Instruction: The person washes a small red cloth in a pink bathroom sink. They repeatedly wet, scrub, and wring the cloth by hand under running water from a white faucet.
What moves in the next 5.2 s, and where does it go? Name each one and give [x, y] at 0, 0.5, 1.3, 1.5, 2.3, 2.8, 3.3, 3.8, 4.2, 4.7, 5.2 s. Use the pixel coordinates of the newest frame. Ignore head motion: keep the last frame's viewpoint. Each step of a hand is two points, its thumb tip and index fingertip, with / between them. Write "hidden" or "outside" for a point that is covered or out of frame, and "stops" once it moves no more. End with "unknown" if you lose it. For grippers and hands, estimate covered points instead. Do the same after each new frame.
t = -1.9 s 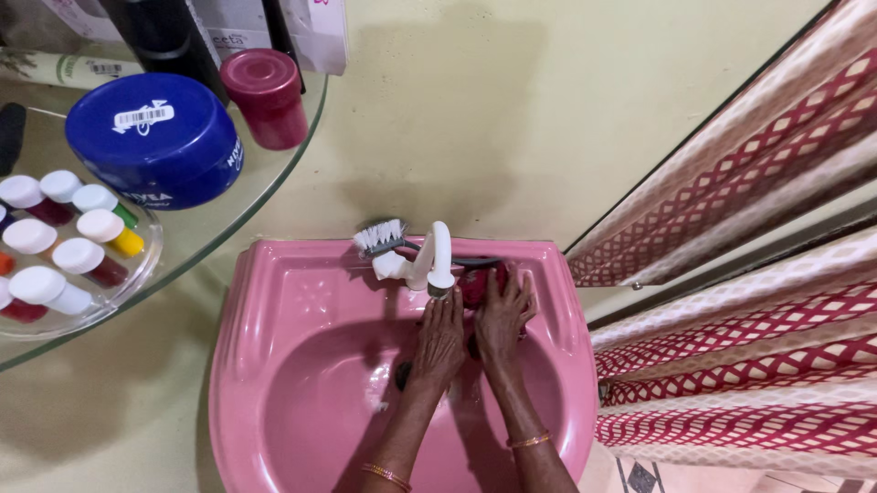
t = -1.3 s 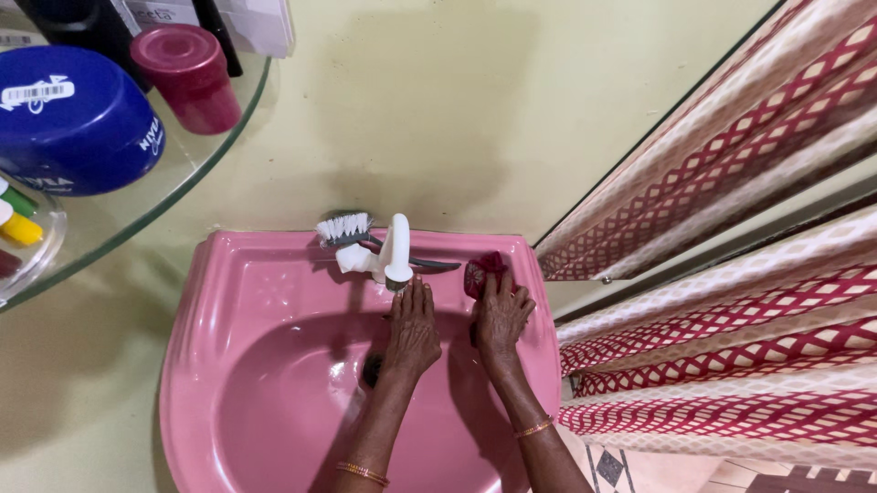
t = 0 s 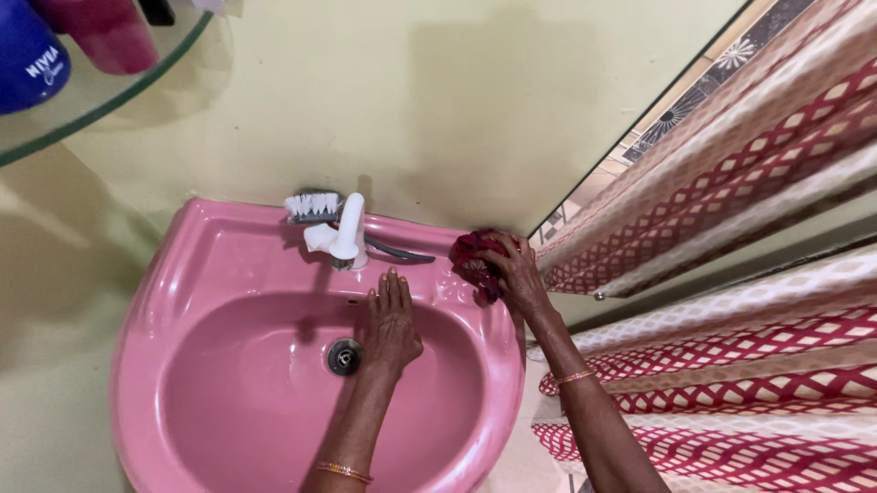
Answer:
small dark red cloth: [478, 260] [494, 313] [507, 286] [503, 301] [504, 346] [505, 362] [497, 388] [488, 401] [473, 432] [448, 451] [400, 464]
left hand: [406, 333]/[397, 276] [473, 341]/[460, 305] [494, 381]/[466, 308] [504, 377]/[475, 307] [477, 333]/[489, 313] [505, 375]/[504, 336] [479, 369]/[470, 368] [478, 402]/[487, 371] [450, 433]/[455, 411] [415, 455]/[427, 424] [364, 492]/[377, 449]
right hand: [495, 276]/[475, 253] [499, 342]/[488, 321] [501, 300]/[505, 277] [493, 324]/[495, 299] [519, 363]/[515, 340] [504, 371]/[503, 348] [518, 369]/[521, 348] [502, 402]/[492, 365] [475, 436]/[462, 401] [445, 467]/[436, 424] [405, 485]/[386, 442]

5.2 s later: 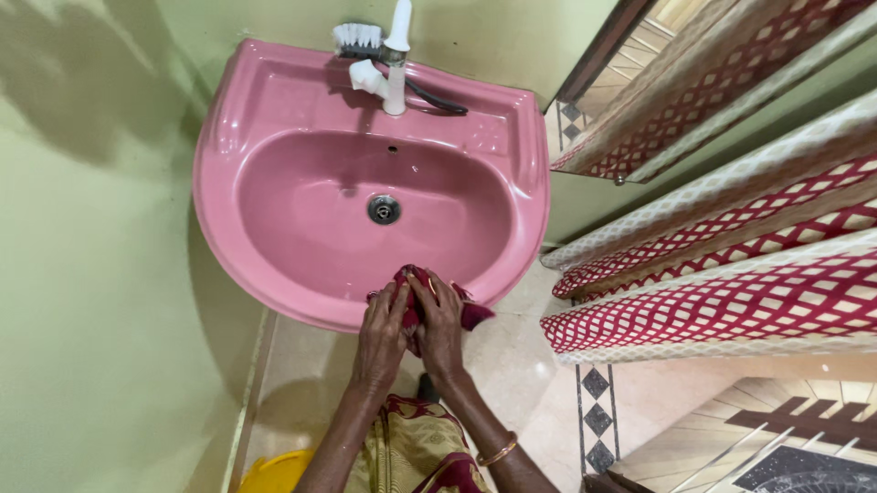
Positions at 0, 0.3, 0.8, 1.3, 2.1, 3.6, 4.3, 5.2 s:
small dark red cloth: [422, 300] [412, 302] [367, 296] [337, 293] [406, 268] [353, 230] [345, 216] [328, 205]
left hand: [389, 324]/[402, 285] [402, 332]/[396, 295] [362, 343]/[350, 295] [358, 328]/[323, 278] [402, 285]/[389, 260] [346, 259]/[340, 228] [417, 238]/[417, 250] [342, 233]/[342, 198]
right hand: [426, 317]/[411, 276] [424, 320]/[417, 278] [377, 332]/[368, 277] [347, 323]/[342, 271] [422, 256]/[405, 231] [343, 244]/[331, 201] [393, 168]/[390, 161] [335, 216]/[337, 187]

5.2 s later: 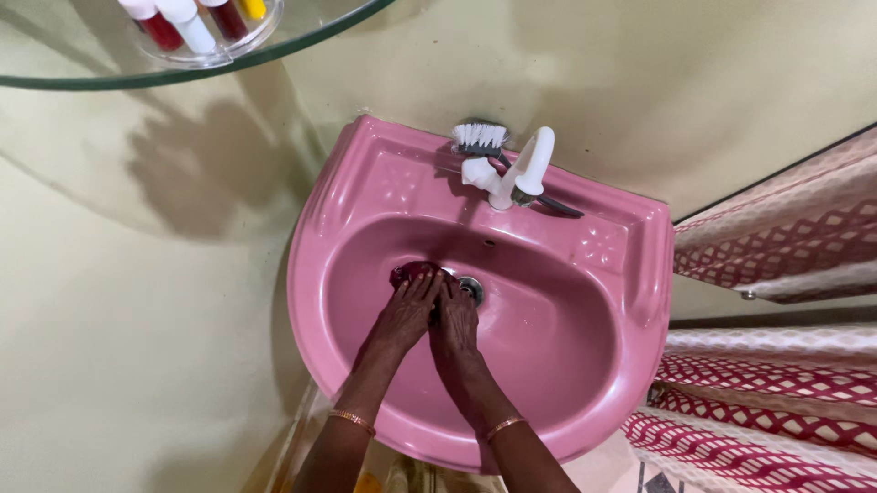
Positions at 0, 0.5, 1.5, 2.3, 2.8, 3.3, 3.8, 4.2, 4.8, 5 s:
small dark red cloth: [422, 281] [404, 281] [407, 324] [422, 282] [441, 336] [451, 329] [490, 345] [515, 309] [527, 355] [511, 357]
left hand: [430, 310]/[436, 275] [394, 306]/[403, 276] [405, 349]/[408, 307] [404, 299]/[412, 267] [433, 353]/[438, 329] [446, 354]/[444, 318] [486, 370]/[482, 337] [487, 344]/[504, 308] [516, 366]/[521, 350] [447, 366]/[444, 344]
right hand: [433, 300]/[439, 273] [405, 307]/[409, 275] [426, 340]/[421, 324] [420, 309]/[419, 266] [448, 364]/[443, 327] [453, 353]/[450, 321] [502, 366]/[491, 340] [520, 324]/[510, 296] [524, 375]/[528, 349] [508, 385]/[489, 346]

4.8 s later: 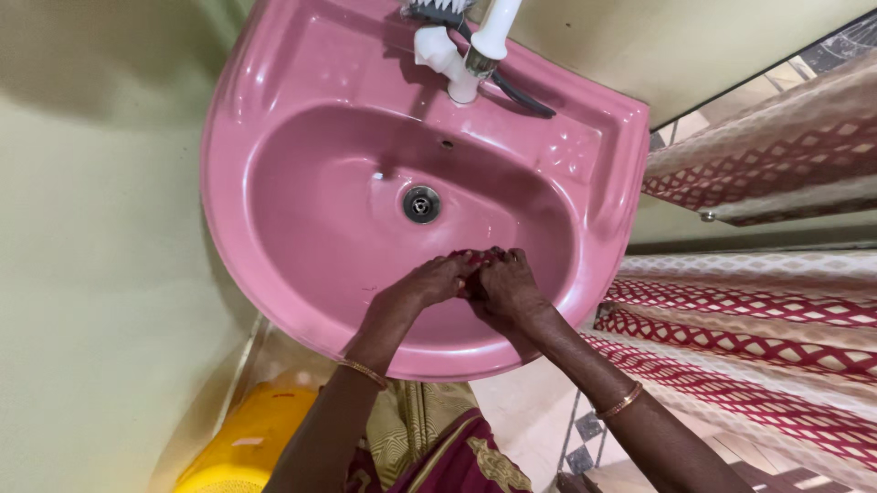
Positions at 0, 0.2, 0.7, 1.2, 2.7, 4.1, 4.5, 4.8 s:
small dark red cloth: [480, 273] [464, 275] [377, 267] [405, 314] [363, 180] [358, 279] [383, 321] [444, 331]
left hand: [466, 284]/[474, 267] [394, 282]/[393, 259] [335, 280]/[340, 251] [324, 266]/[340, 247] [340, 226]/[336, 175] [352, 237]/[332, 206] [391, 272]/[350, 223] [400, 274]/[360, 216]
right hand: [471, 293]/[479, 266] [456, 303]/[440, 263] [373, 281]/[375, 250] [412, 315]/[398, 305] [346, 203]/[353, 155] [361, 293]/[341, 276] [418, 330]/[379, 321] [472, 332]/[430, 329]

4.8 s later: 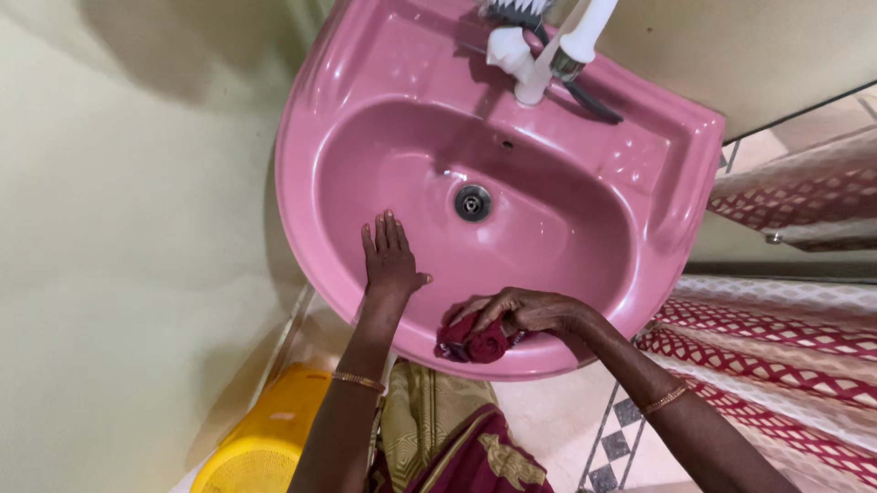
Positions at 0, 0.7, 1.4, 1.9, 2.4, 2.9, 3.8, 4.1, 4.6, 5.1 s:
small dark red cloth: [476, 334] [504, 225] [516, 232] [540, 242] [529, 232] [513, 238] [498, 261] [501, 222] [514, 236] [513, 283]
left hand: [429, 279]/[395, 221] [463, 301]/[429, 245] [515, 289]/[490, 256] [502, 293]/[494, 260] [513, 299]/[489, 257] [510, 304]/[484, 260] [481, 302]/[450, 249] stops
right hand: [502, 338]/[463, 331] [500, 248]/[484, 211] [516, 268]/[496, 225] [532, 266]/[518, 233] [525, 256]/[506, 233] [507, 259]/[490, 230] [482, 283]/[470, 247] [493, 243]/[480, 220] [516, 254]/[500, 234] [526, 310]/[498, 281]

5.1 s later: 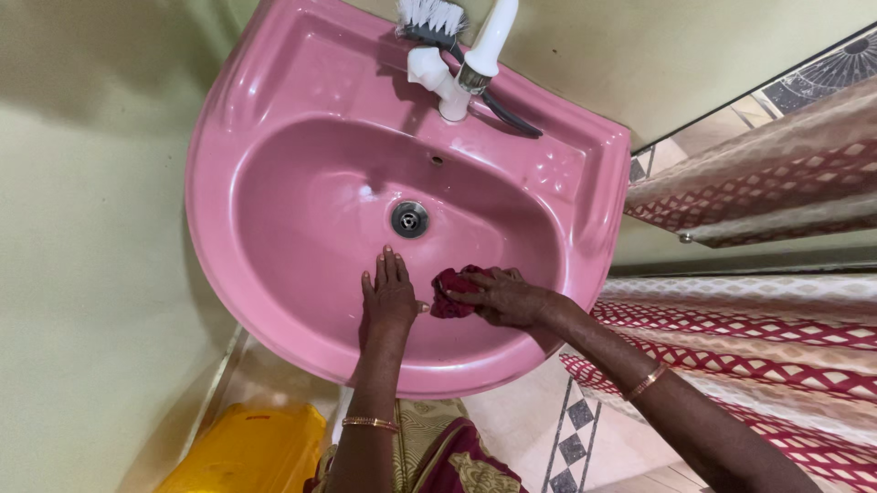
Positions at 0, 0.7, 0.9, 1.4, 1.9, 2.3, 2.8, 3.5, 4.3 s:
small dark red cloth: [460, 290] [440, 278] [444, 268] [440, 274] [443, 269] [436, 268] [435, 261] [427, 268] [436, 268]
left hand: [427, 309]/[396, 257] [401, 301]/[398, 266] [407, 295]/[406, 256] [416, 298]/[414, 261] [412, 289]/[415, 251] [414, 288]/[418, 250] [419, 277]/[419, 246] [408, 281]/[411, 248] [424, 281]/[421, 248]
right hand: [474, 317]/[445, 289] [415, 307]/[404, 268] [420, 292]/[415, 248] [419, 301]/[420, 254] [423, 287]/[429, 247] [419, 286]/[428, 244] [418, 282]/[426, 241] [411, 290]/[412, 248] [428, 299]/[429, 249]

